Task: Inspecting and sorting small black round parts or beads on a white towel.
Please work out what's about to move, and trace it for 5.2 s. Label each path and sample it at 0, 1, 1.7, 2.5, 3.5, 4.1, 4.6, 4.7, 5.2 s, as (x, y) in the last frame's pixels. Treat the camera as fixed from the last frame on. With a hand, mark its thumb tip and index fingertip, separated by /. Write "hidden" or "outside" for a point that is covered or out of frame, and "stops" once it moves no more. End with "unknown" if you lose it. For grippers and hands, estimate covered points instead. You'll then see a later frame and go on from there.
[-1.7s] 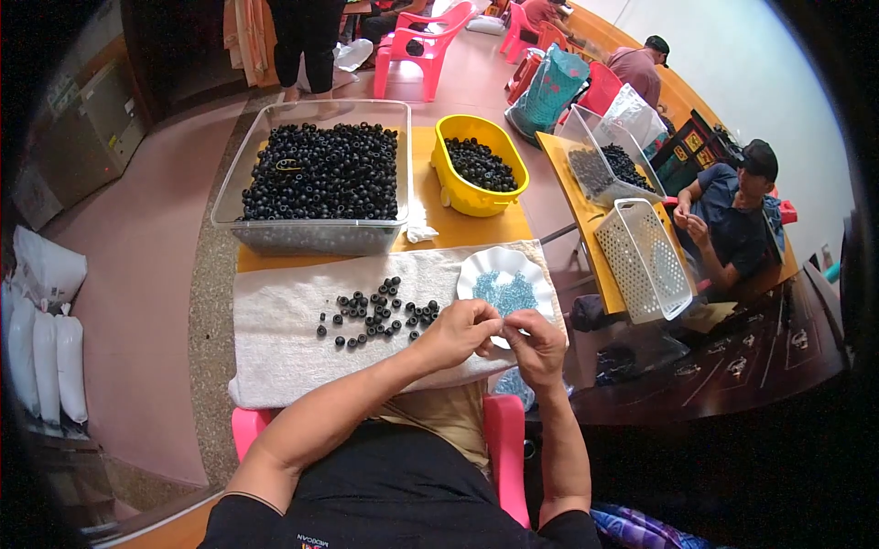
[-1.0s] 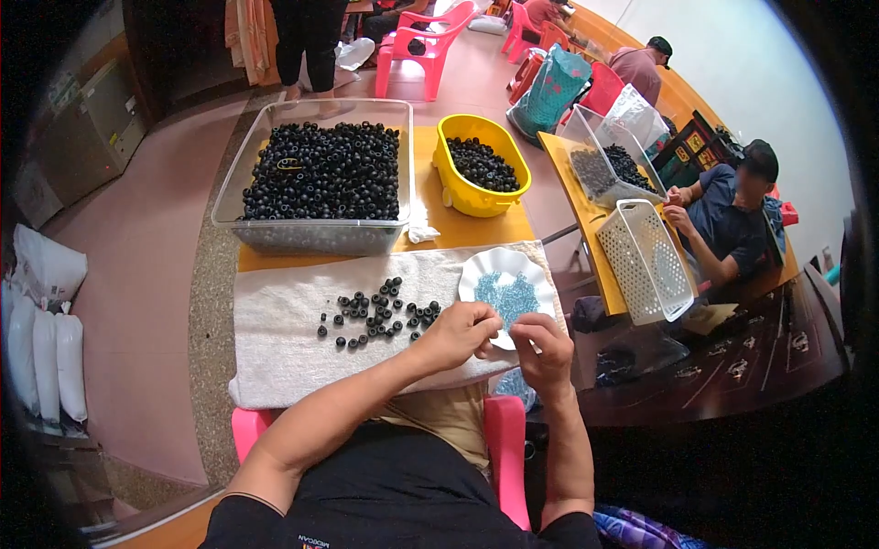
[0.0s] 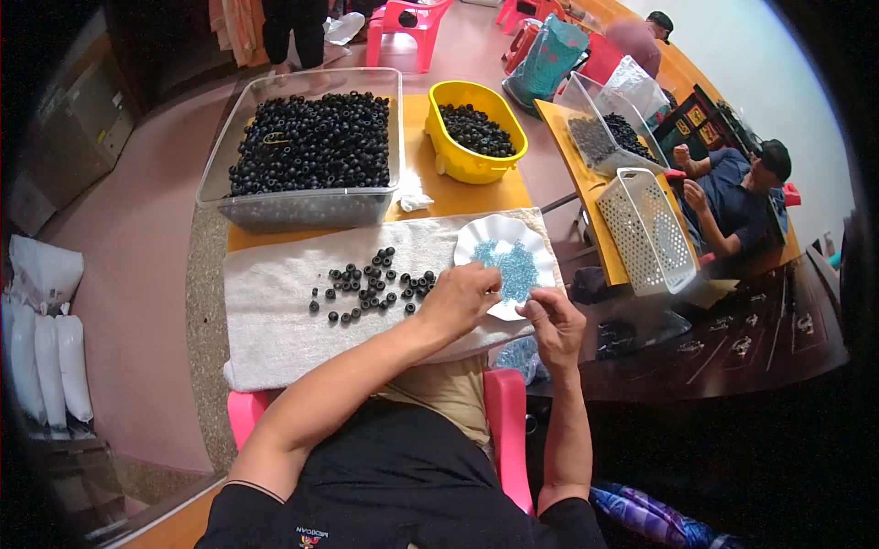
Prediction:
small dark insert: hidden (455, 342) (440, 338) (429, 339) (390, 356) (388, 354) (388, 354) stops
left hand: (497, 295)/(492, 288) (448, 347)/(449, 341) (433, 344)/(436, 338) (421, 345)/(424, 337) (387, 363)/(386, 356) (385, 360)/(383, 354) stops
right hand: (533, 303)/(532, 294) (464, 343)/(458, 336) (446, 343)/(442, 338) (437, 349)/(432, 339) (424, 331)/(418, 319) (422, 338)/(410, 325) (422, 338)/(410, 324) (423, 341)/(410, 325) (425, 331)/(414, 320)

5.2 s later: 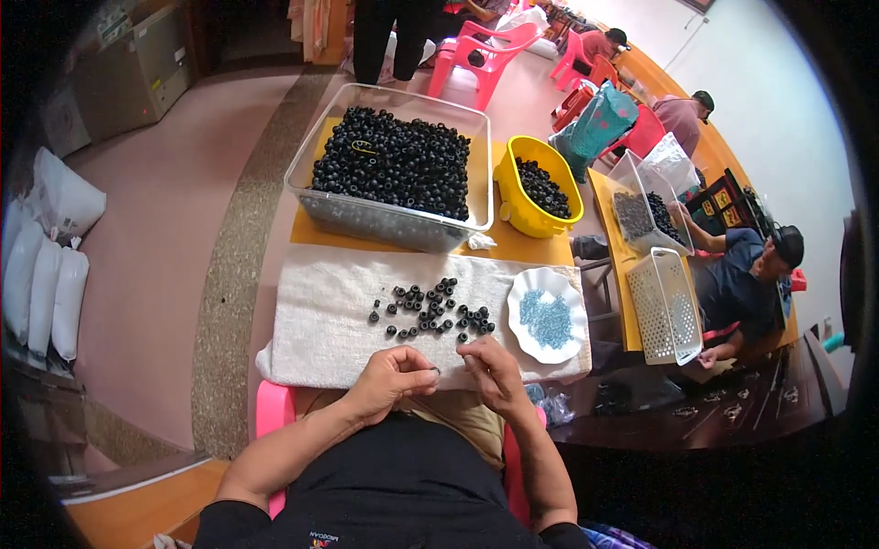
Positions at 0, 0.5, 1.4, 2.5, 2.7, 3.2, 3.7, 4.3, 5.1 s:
small dark insert: (435, 369) (438, 372) (457, 375) (452, 373) (452, 373) (451, 371) (451, 367) hidden hidden
small black round part: (464, 357) (479, 355) (462, 353) (456, 361) (454, 362) (459, 362) (465, 360) (457, 368) (456, 376)
left hand: (432, 374)/(429, 369) (434, 376)/(432, 369) (457, 379)/(466, 363) (451, 379)/(460, 367) (451, 380)/(459, 368) (450, 380)/(458, 363) (448, 374)/(451, 362) (450, 374)/(455, 364) (453, 385)/(453, 377)
right hand: (469, 361)/(462, 349) (486, 357)/(477, 350) (466, 360)/(467, 350) (462, 367)/(464, 360) (461, 369)/(463, 361) (464, 371)/(466, 364) (471, 371)/(469, 364) (463, 377)/(461, 368) (466, 384)/(461, 377)

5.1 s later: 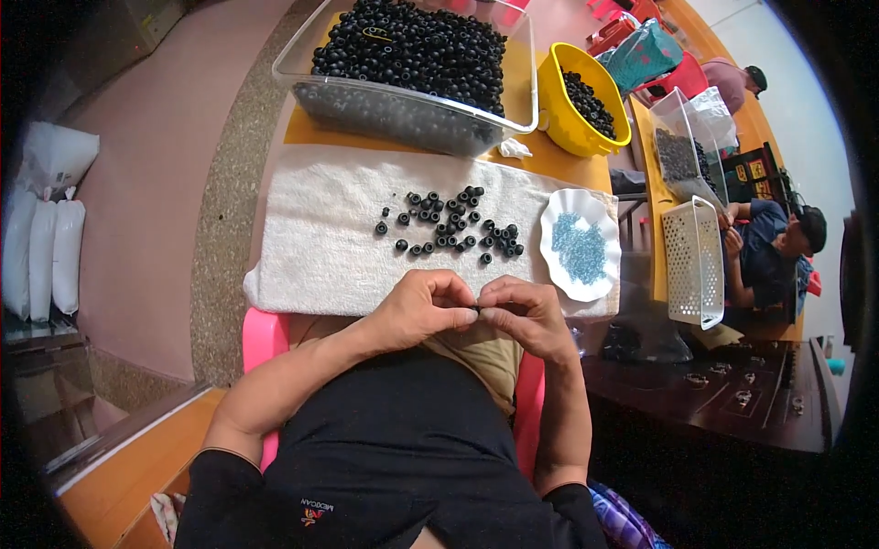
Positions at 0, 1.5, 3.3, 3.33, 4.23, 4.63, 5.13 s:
small black round part: (477, 307) (478, 283) (469, 281) (470, 281) (475, 281) hidden hidden
left hand: (471, 317)/(471, 306) (467, 289)/(466, 284) (458, 278)/(467, 286) (458, 278)/(467, 286) (462, 284)/(470, 294) (464, 289)/(472, 287) (466, 294)/(472, 291)
right hand: (486, 316)/(480, 306) (472, 300)/(487, 276) (468, 290)/(484, 269) (468, 290)/(485, 268) (473, 295)/(483, 273) (617, 142)/(623, 129) (509, 251)/(499, 234)

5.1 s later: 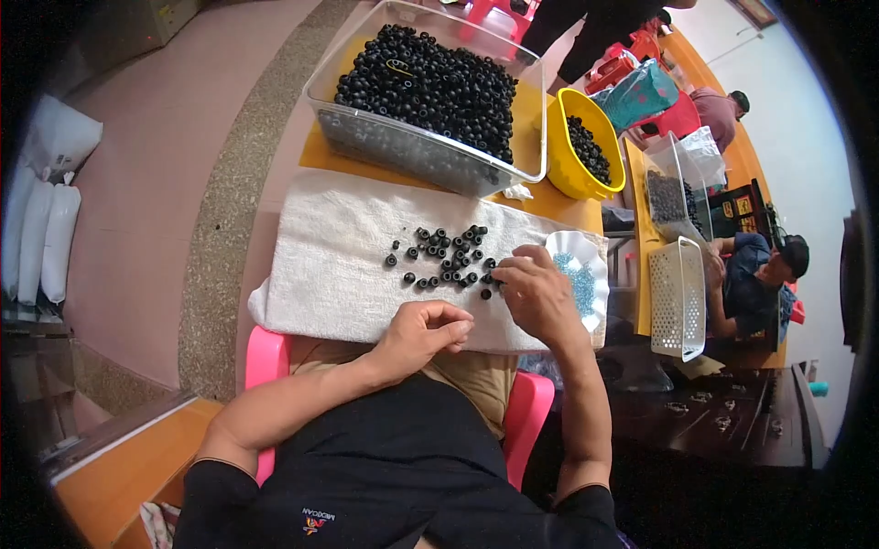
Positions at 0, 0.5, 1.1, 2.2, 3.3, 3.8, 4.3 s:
small black round part: hidden hidden (471, 317) hidden (471, 339) (473, 343) (475, 348)
left hand: (467, 326)/(472, 324) (465, 325)/(470, 324) (460, 316)/(469, 313) (461, 335)/(465, 321) (464, 339)/(469, 332) (466, 345)/(471, 338) (467, 350)/(473, 345)
right hand: (507, 288)/(499, 272) (504, 285)/(497, 274) (472, 329)/(479, 316) (466, 341)/(471, 326) (475, 351)/(478, 342) (478, 354)/(481, 344) (476, 356)/(485, 351)

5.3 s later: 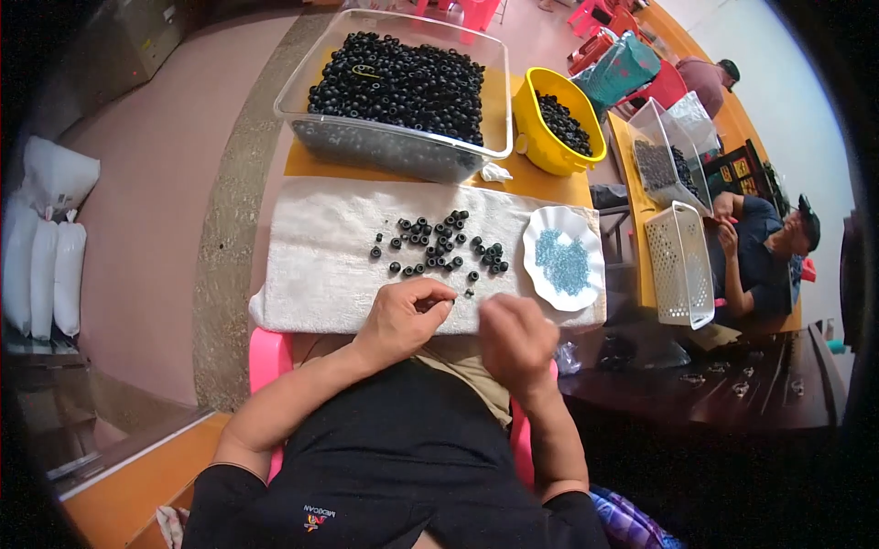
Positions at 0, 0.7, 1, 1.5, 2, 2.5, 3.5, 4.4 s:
left hand: (450, 306)/(451, 297) (575, 287)/(583, 280) (464, 261)/(467, 254) (453, 303)/(452, 294) (451, 306)/(450, 299) stops
right hand: (490, 318)/(486, 303) (294, 500)/(215, 481) (528, 308)/(527, 294) (550, 278)/(547, 273) (552, 277)/(549, 265) (547, 282)/(554, 277) (550, 277)/(548, 270) (550, 275)/(550, 274)

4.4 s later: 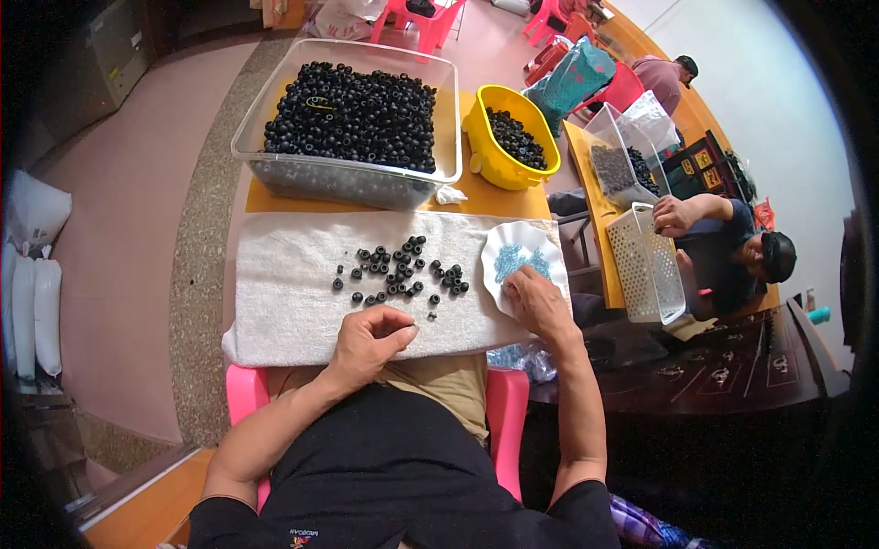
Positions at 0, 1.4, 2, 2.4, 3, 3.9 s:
black round bead: hidden hidden (493, 227) (461, 239) stops
right hand: (512, 289)/(513, 288) (642, 238)/(642, 242) (491, 236)/(492, 221) (520, 231)/(519, 222) (529, 255)/(525, 240) (535, 255)/(532, 249)

